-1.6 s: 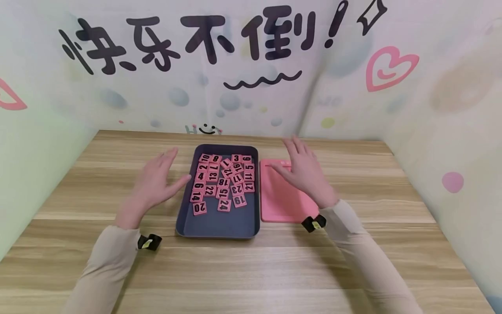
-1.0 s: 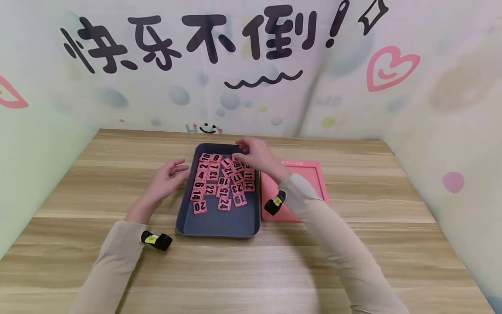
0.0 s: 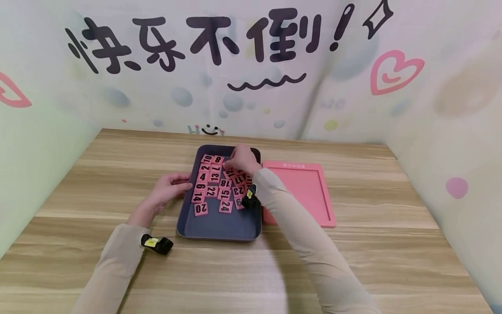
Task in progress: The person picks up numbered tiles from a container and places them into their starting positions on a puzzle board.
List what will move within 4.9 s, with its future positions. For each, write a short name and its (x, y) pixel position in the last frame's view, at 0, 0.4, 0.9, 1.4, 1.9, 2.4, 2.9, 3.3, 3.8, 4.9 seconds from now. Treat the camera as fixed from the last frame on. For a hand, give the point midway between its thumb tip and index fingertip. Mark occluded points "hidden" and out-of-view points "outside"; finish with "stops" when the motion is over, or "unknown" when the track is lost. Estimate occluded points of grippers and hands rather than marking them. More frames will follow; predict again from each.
pink number 1 tile: (227, 166) (226, 163) (224, 159) (239, 157) (268, 166) (275, 179) (274, 180) (272, 175) (272, 171) hidden
right hand: (228, 165) (227, 167) (226, 163) (239, 160) (268, 168) (275, 179) (278, 180) (276, 178) (273, 172) (229, 155)

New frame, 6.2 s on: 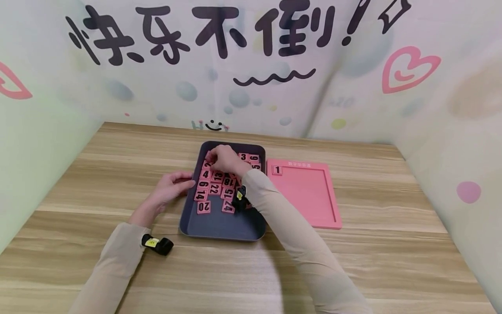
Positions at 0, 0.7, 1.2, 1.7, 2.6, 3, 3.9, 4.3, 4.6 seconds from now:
pink number 2 tile: (207, 164) (207, 165) (211, 161) (244, 154) (296, 171) (297, 174) (288, 170) stops
right hand: (208, 165) (208, 167) (213, 163) (246, 156) (296, 174) (297, 178) (291, 175) (265, 151) (243, 146)

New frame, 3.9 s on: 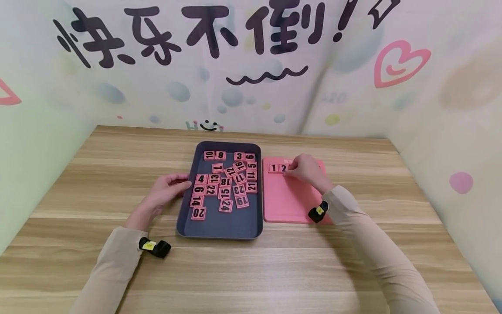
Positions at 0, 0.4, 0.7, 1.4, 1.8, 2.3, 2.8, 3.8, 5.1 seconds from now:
pink number 3 tile: (238, 156) (238, 156) (238, 156) (231, 156) (231, 156) (231, 157) (230, 158) (231, 147) (297, 167)
right hand: (286, 173) (260, 150) (238, 146) (230, 148) (231, 149) (230, 154) (230, 160) (233, 152) (299, 169)

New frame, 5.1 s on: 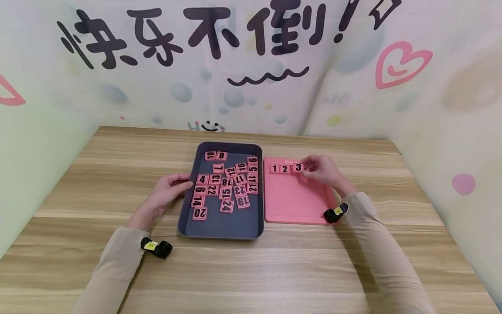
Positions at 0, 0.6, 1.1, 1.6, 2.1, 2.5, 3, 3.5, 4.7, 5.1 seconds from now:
pink number 4 tile: (202, 180) (202, 180) (202, 180) (202, 180) (202, 180) (202, 180) (202, 180) (202, 177) (244, 159) (293, 164)
right hand: (300, 170) (298, 170) (298, 172) (298, 166) (249, 157) (213, 159) (203, 173) (202, 177) (246, 160) (291, 166)

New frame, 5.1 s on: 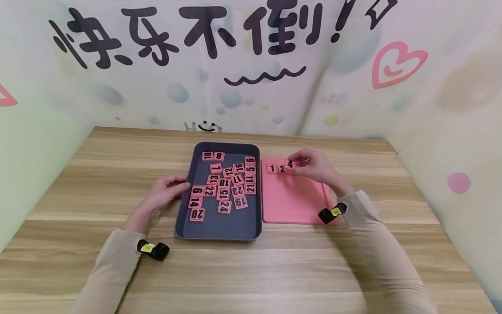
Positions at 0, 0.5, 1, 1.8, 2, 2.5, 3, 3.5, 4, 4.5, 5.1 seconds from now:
pink number 4 tile: (290, 164) (306, 172) (301, 169) stops
pink number 5 tile: (250, 169) (250, 169) (250, 169) (250, 169) (250, 169) (246, 168) (242, 166) (242, 166) (242, 167) (242, 166) (250, 158)
right hand: (289, 166) (306, 173) (305, 172) (282, 160) (260, 156) (240, 163) (236, 159) (237, 165) (237, 167) (240, 170) (246, 160)

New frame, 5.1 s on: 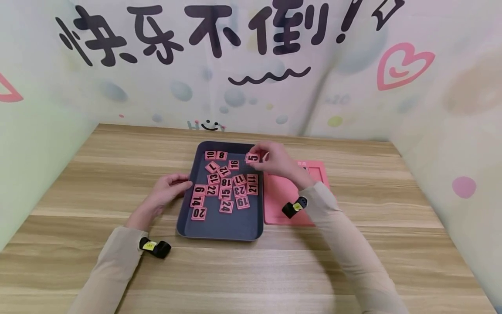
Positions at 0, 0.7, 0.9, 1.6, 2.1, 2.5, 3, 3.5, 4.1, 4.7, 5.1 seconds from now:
pink number 5 tile: (253, 158) (305, 167) (314, 172) (322, 178) (317, 180) (317, 179) (315, 172) stops
right hand: (249, 160) (301, 169) (310, 174) (317, 179) (315, 183) (316, 181) (318, 174) (318, 173) (301, 161) (250, 150) (243, 154)

